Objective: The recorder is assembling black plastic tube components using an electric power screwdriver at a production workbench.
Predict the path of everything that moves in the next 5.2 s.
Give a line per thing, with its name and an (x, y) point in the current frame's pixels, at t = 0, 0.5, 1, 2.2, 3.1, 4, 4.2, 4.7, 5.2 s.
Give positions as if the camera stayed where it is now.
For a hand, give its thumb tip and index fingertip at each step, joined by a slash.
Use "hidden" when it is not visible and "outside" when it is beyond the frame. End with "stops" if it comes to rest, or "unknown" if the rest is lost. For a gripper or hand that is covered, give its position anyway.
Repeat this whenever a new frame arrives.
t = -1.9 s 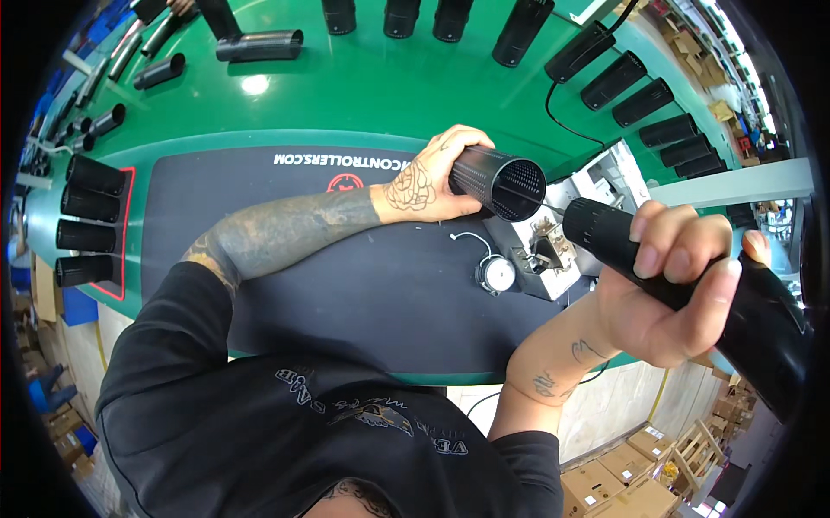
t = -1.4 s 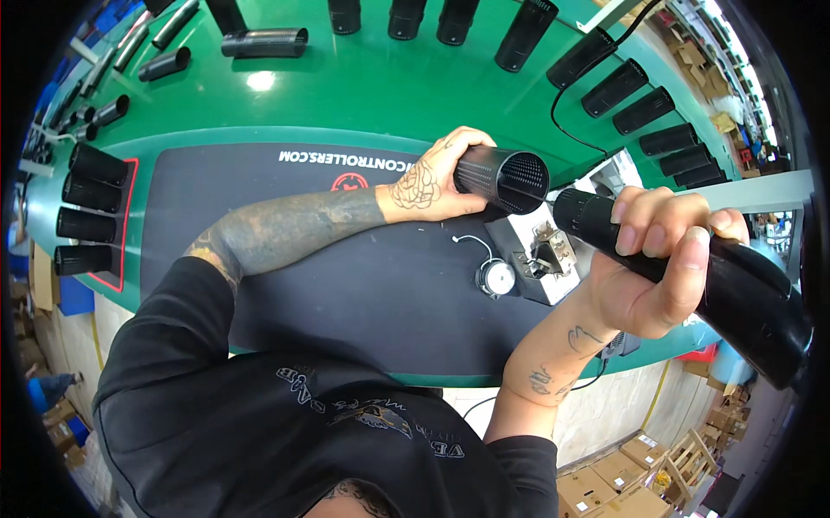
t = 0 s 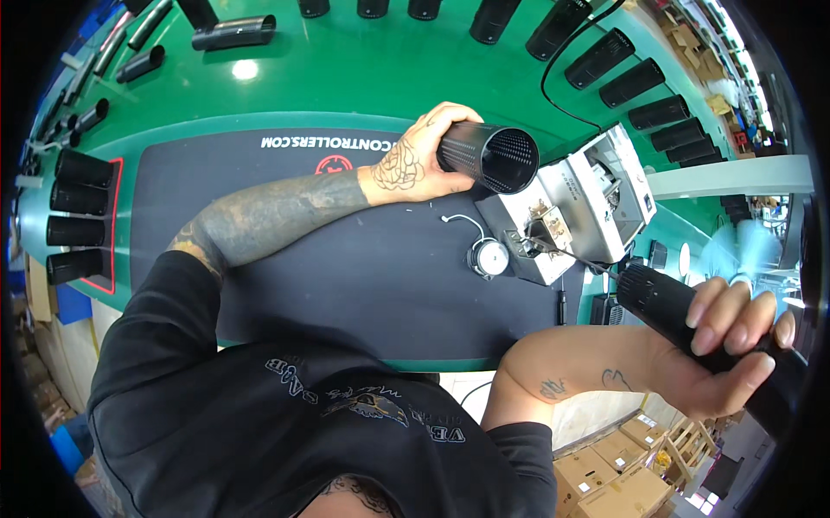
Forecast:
black electric screwdriver: (707, 337) (707, 381) (718, 393) (676, 287) (689, 263) (706, 317) (701, 314) (685, 349) (670, 279)
black perforated plastic tube: (488, 154) (455, 154) (455, 157) hidden (484, 144) (463, 155) (455, 159) (456, 153) (460, 146)

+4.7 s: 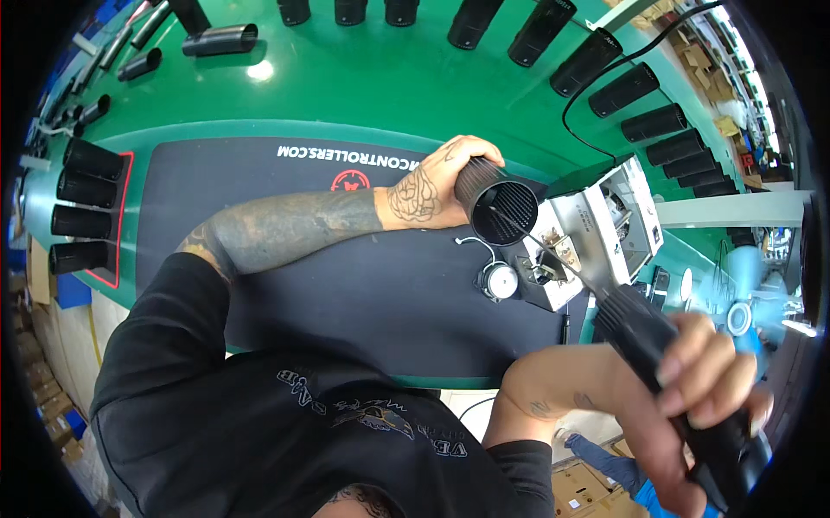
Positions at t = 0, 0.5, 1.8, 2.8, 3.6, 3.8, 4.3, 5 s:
black electric screwdriver: (681, 386) (675, 330) (716, 382) (687, 435) (680, 345) (680, 336) (686, 439) (686, 438)
black perforated plastic tube: (495, 201) (500, 193) (256, 63) stops
black perforated plastic tube: (350, 10) (350, 10) (333, 0) (509, 219) (515, 208) (516, 216) (529, 177) (514, 211)
left hand: (488, 211)/(500, 159) (493, 210)/(503, 159) outside (493, 219)/(511, 170) (494, 217)/(509, 166) (494, 218)/(511, 168) (493, 199)/(501, 140) (492, 219)/(508, 166)
right hand: (698, 479)/(754, 423) (645, 486)/(743, 312) (708, 494)/(775, 363) unknown

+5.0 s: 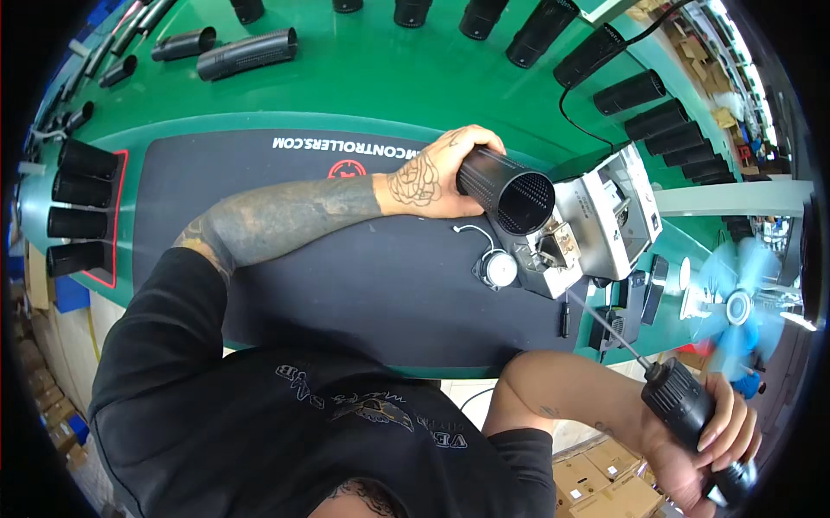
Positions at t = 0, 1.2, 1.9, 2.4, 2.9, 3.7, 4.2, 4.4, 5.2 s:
black electric screwdriver: (691, 421) (697, 360) (703, 339) (690, 361) (675, 310) (682, 311) (719, 396) (732, 376) (700, 406)
black perforated plastic tube: (506, 190) (500, 172) (497, 190) (494, 191) (493, 190) (503, 166) (502, 152) (499, 171) (480, 188)
left hand: (486, 205)/(500, 150) (480, 190)/(498, 133) (480, 198)/(489, 143) (480, 201)/(495, 151) (483, 201)/(497, 151) (491, 191)/(500, 137) (481, 190)/(489, 132) (482, 190)/(491, 133) (481, 192)/(492, 144)
right hand: (706, 516)/(749, 461) (680, 507)/(764, 386) (750, 441)/(777, 317) (669, 508)/(761, 388) (653, 475)/(756, 288) (640, 454)/(727, 281) unknown

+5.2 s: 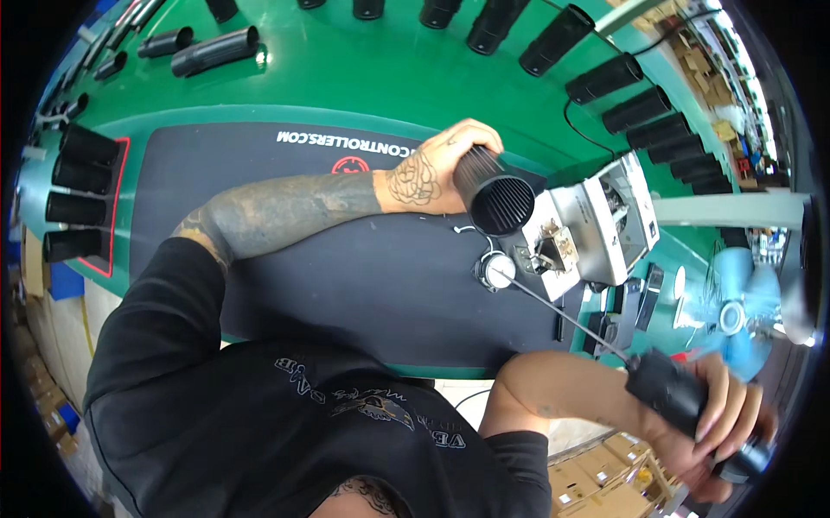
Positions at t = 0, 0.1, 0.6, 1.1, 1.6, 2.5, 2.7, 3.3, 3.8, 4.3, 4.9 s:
black electric screwdriver: (694, 412) (682, 432) (673, 330) (661, 319) (665, 304) (706, 408) (709, 370) (686, 426) (683, 341) (686, 318) (690, 401)
black perforated plastic tube: (494, 190) (492, 193) (501, 188) (478, 176) (414, 163) (306, 31) stops
black perforated plastic tube: (368, 8) (368, 8) (368, 8) (368, 8) (368, 8) outside outside (512, 208) (519, 204) (521, 192) (530, 189)
left hand: (486, 196)/(500, 149) (494, 201)/(508, 156) (487, 200)/(500, 150) (484, 190)/(495, 143) (494, 190)/(504, 138) outside outside (492, 217)/(513, 163) (491, 214)/(510, 161) (491, 207)/(510, 155) (488, 200)/(508, 153)

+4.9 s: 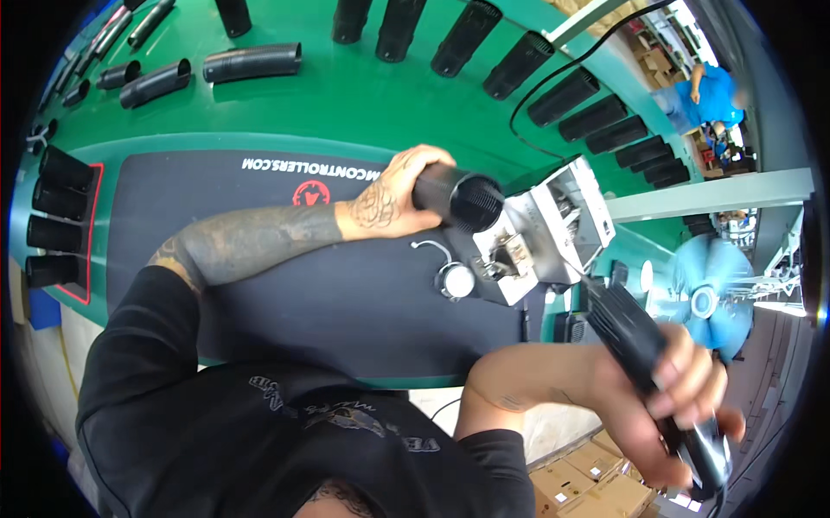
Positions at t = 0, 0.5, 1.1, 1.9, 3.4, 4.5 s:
black electric screwdriver: (652, 378) (652, 327) (643, 341) (674, 300) (641, 378) (621, 320)
black perforated plastic tube: (458, 197) (450, 206) (447, 202) (467, 192) (439, 208) (439, 199)
right hand: (668, 491)/(731, 430) (709, 394)/(754, 269) (669, 458)/(752, 351) (622, 313)/(709, 221) (639, 507)/(748, 402) (617, 441)/(741, 305)

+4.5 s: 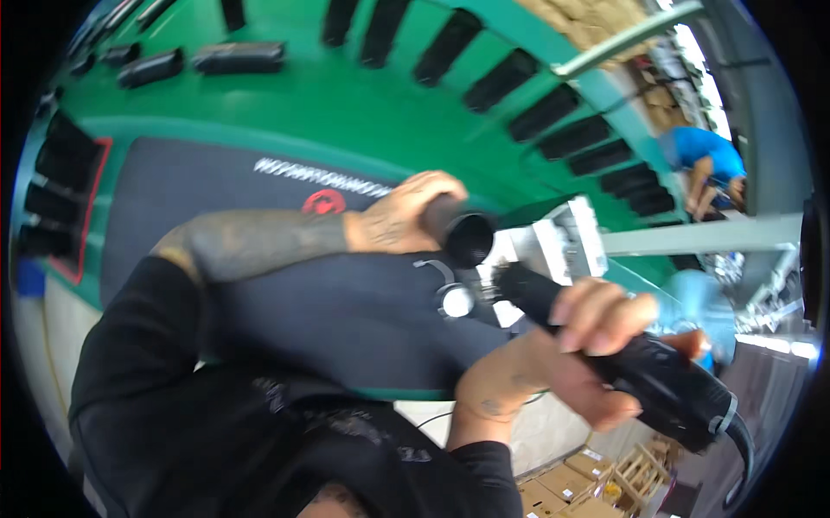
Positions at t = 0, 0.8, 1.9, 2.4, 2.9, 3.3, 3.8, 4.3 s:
black electric screwdriver: (616, 352) (628, 366) (655, 405) (650, 367) (613, 376) (614, 342) (641, 334) (627, 477)
black perforated plastic tube: (458, 231) (454, 226) (457, 238) (451, 238) (451, 238) (464, 229) (447, 193) (276, 97)
left hand: (439, 244)/(462, 197) (443, 249)/(461, 198) (445, 230)/(471, 196) (441, 244)/(460, 202) (441, 244)/(458, 201) (450, 236)/(470, 195) (438, 219)/(457, 174) (284, 162)/(311, 103)
right hand: (610, 449)/(715, 344) (569, 440)/(695, 343) (661, 485)/(735, 392) (697, 422)/(729, 340) (628, 483)/(716, 387) (619, 435)/(713, 321) (596, 316)/(670, 273) (624, 500)/(681, 430)

